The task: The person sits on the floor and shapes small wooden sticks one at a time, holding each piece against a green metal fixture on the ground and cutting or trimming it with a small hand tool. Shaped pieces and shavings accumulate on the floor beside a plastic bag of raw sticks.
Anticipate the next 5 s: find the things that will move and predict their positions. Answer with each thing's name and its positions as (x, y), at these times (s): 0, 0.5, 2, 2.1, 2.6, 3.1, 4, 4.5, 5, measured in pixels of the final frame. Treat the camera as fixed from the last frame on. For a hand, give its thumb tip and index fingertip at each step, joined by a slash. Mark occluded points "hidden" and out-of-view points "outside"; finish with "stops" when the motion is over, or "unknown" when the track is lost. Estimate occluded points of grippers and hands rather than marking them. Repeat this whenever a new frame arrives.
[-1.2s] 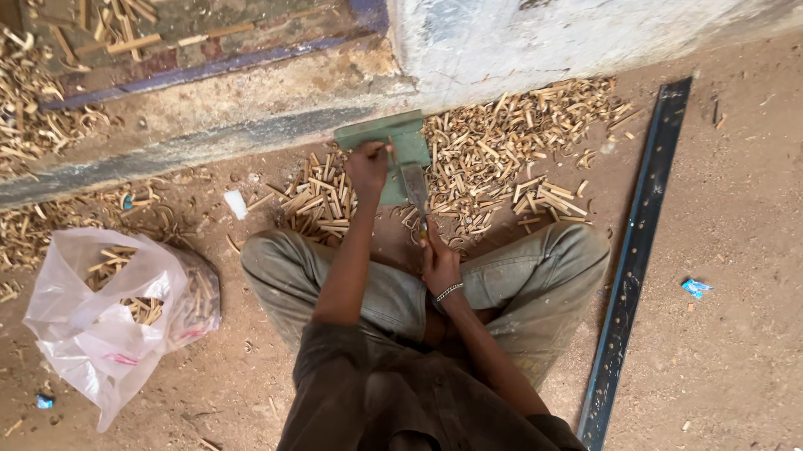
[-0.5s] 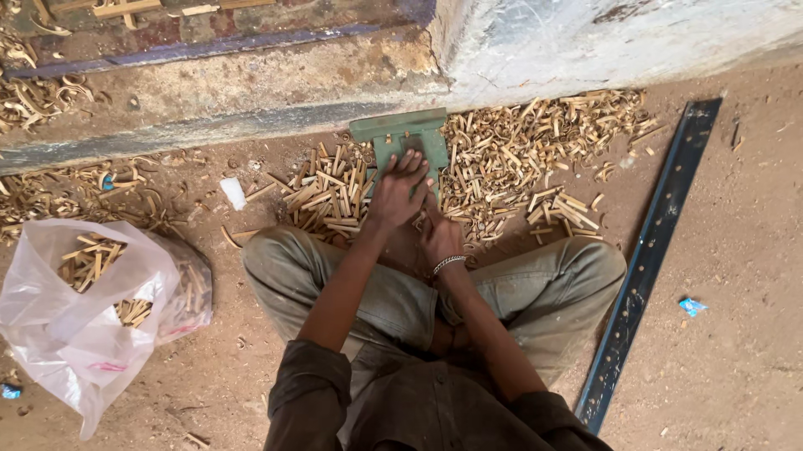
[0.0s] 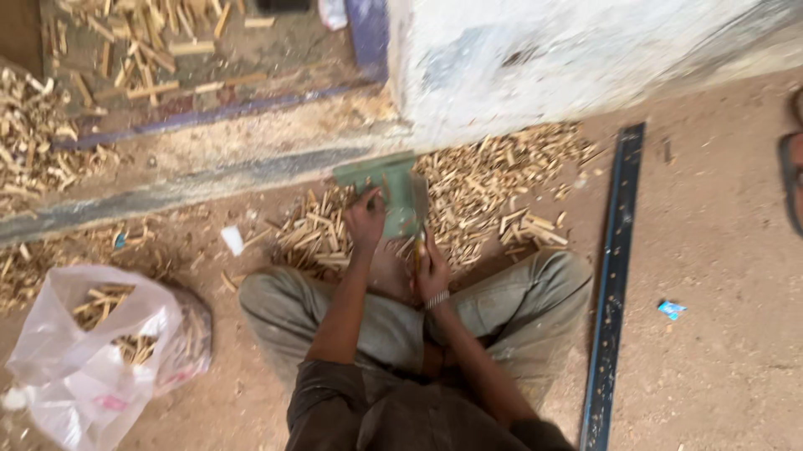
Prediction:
wide-blade chisel with yellow handle: (420, 223) (415, 236) (414, 244) (411, 242) (403, 241) (405, 234) (408, 235) (409, 225) (415, 225)
left hand: (383, 186)/(382, 175) (333, 216)/(327, 209) (383, 181)/(370, 178) (378, 187)/(375, 182) (409, 242)/(408, 223) (407, 241)/(411, 221) (410, 236)/(413, 217) (409, 223)/(413, 205) (382, 186)/(385, 180)
right hand: (422, 243)/(428, 221) (416, 265)/(421, 241) (414, 276)/(422, 252) (414, 275)/(421, 250) (412, 271)/(412, 251) (412, 269)/(412, 246) (416, 266)/(416, 242) (411, 253)/(412, 233) (413, 243)/(418, 222)

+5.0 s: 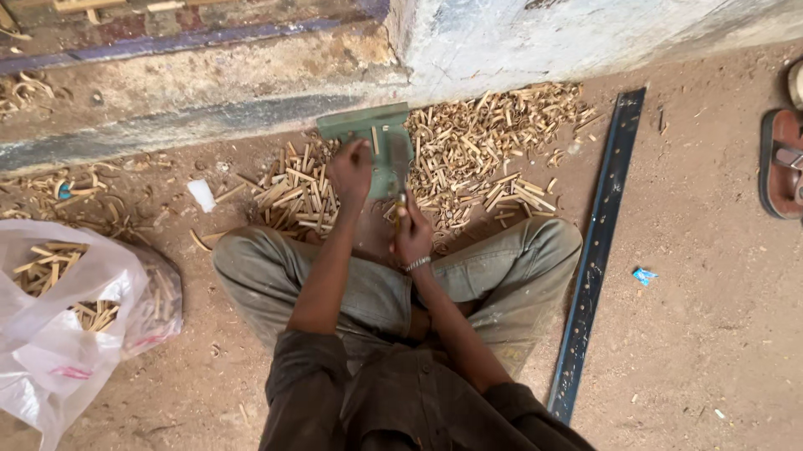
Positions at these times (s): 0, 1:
left hand: (366, 140)/(370, 134) (388, 187)/(390, 175)
right hand: (399, 204)/(404, 182) (398, 227)/(401, 205)

